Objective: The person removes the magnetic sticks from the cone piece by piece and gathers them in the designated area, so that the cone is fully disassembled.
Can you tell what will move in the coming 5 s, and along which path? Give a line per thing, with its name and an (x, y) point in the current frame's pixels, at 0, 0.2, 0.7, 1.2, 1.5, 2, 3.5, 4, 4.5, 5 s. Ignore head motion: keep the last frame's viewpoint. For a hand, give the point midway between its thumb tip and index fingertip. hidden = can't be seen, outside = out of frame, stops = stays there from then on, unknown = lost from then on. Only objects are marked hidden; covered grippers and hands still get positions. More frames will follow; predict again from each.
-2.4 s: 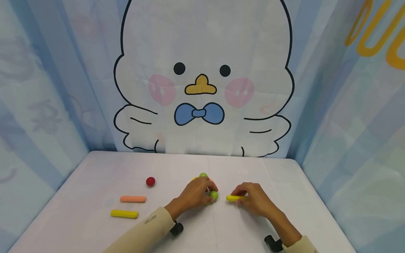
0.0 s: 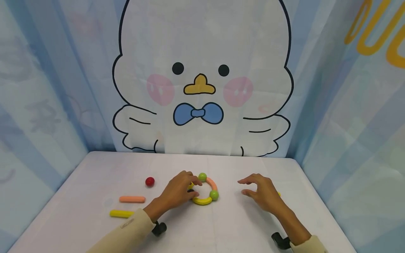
curved yellow magnetic stick: (202, 202) (202, 202) (202, 202) (201, 202) (200, 202) (200, 204) (207, 206) (214, 206) (221, 205) (221, 205)
green magnetic ball: (214, 195) (214, 195) (214, 195) hidden hidden hidden (215, 193) (218, 192) (220, 190) (221, 190)
dark blue magnetic ball: (190, 192) (190, 192) (191, 193) (190, 193) (191, 194) (190, 192) (187, 191) (183, 188) (181, 185) (181, 184)
left hand: (202, 189) (197, 189) (194, 193) (194, 193) (195, 194) (194, 192) (192, 191) (189, 189) (186, 186) (187, 186)
right hand: (241, 186) (231, 187) (211, 196) (200, 200) (199, 200) (200, 202) (213, 193) (216, 192) (218, 190) (218, 188)

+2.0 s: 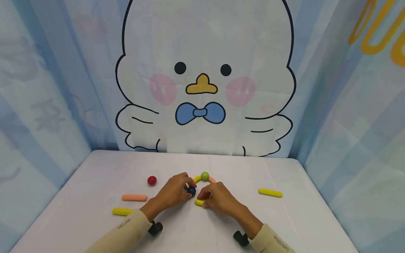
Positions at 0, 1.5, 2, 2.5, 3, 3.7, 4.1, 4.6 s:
curved yellow magnetic stick: (202, 203) (209, 205) (216, 205) (222, 205) stops
dark blue magnetic ball: (191, 191) (189, 190) (185, 187) (183, 184) stops
left hand: (196, 192) (194, 190) (190, 188) (188, 185) (189, 185) stops
right hand: (202, 201) (214, 192) (217, 191) (219, 189) stops

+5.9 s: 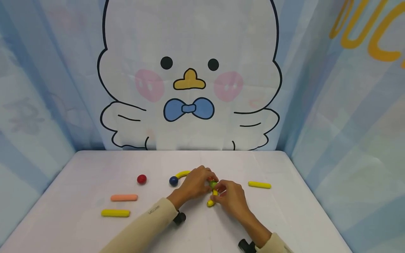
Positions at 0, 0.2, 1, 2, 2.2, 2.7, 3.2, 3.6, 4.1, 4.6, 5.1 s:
curved yellow magnetic stick: (213, 200) (214, 199) (221, 199) (248, 198) (252, 199) (259, 206) stops
green magnetic ball: (213, 185) (214, 184) (213, 185) (214, 186) (214, 186) (214, 186) (213, 187) (212, 186) (210, 190) (208, 192) (204, 192)
curved yellow magnetic stick: (182, 174) (182, 174) (182, 174) (182, 174) (182, 174) (182, 174) (182, 174) (182, 173) (185, 172) (195, 168) (202, 166)
dark blue magnetic ball: (173, 181) (173, 181) (173, 181) (173, 181) (173, 181) (173, 181) (173, 181) (172, 180) (175, 177) (184, 169) (192, 166)
left hand: (216, 184) (216, 184) (216, 184) (215, 185) (216, 186) (216, 186) (216, 187) (213, 186) (215, 190) (214, 191) (209, 193)
right hand: (214, 192) (213, 192) (220, 193) (246, 192) (251, 194) (258, 202) (256, 198) (252, 194) (243, 190) (233, 187) (224, 184)

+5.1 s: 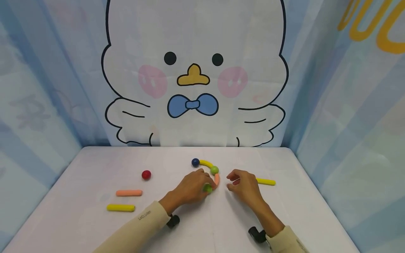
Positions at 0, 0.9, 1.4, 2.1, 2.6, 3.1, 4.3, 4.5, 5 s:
green magnetic ball: (208, 188) (207, 188) (205, 189) (190, 191) (175, 188) (157, 179) (131, 175) stops
left hand: (212, 190) (212, 190) (209, 190) (195, 191) (179, 188) (161, 179) (136, 175) stops
right hand: (227, 181) (215, 173) stops

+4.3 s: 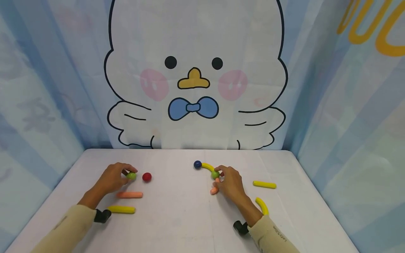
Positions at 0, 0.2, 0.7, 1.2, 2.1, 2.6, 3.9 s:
green magnetic ball: (215, 175) (215, 175) (215, 175) (215, 175) (207, 178) stops
curved yellow magnetic stick: (208, 167) (208, 167) (208, 167) (207, 167) (198, 171) (202, 173) hidden
dark blue magnetic ball: (197, 164) (197, 164) (197, 164) (196, 166) (186, 173) hidden hidden
left hand: (136, 177) (136, 177) (137, 176) (140, 173) (185, 177) (204, 176) (207, 177)
right hand: (215, 176) (215, 176) (215, 176) (215, 176) (211, 178) (213, 181) (212, 185)

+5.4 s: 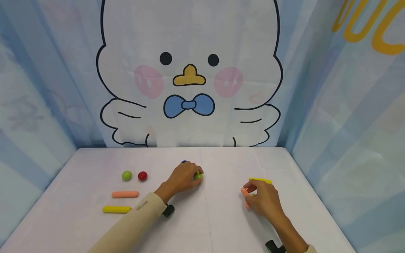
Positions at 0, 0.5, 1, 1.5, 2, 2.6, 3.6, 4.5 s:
green magnetic ball: (199, 176) (198, 176) (199, 179) (199, 181) (198, 181) (199, 184) (189, 185) (152, 167)
dark blue magnetic ball: (185, 162) (188, 162) (190, 162) (201, 163) stops
left hand: (203, 176) (202, 177) (203, 179) (204, 181) (203, 181) (203, 183) (194, 185) (156, 167)
right hand: (244, 190) (244, 195) (240, 188) (223, 179) (210, 169) (204, 166) stops

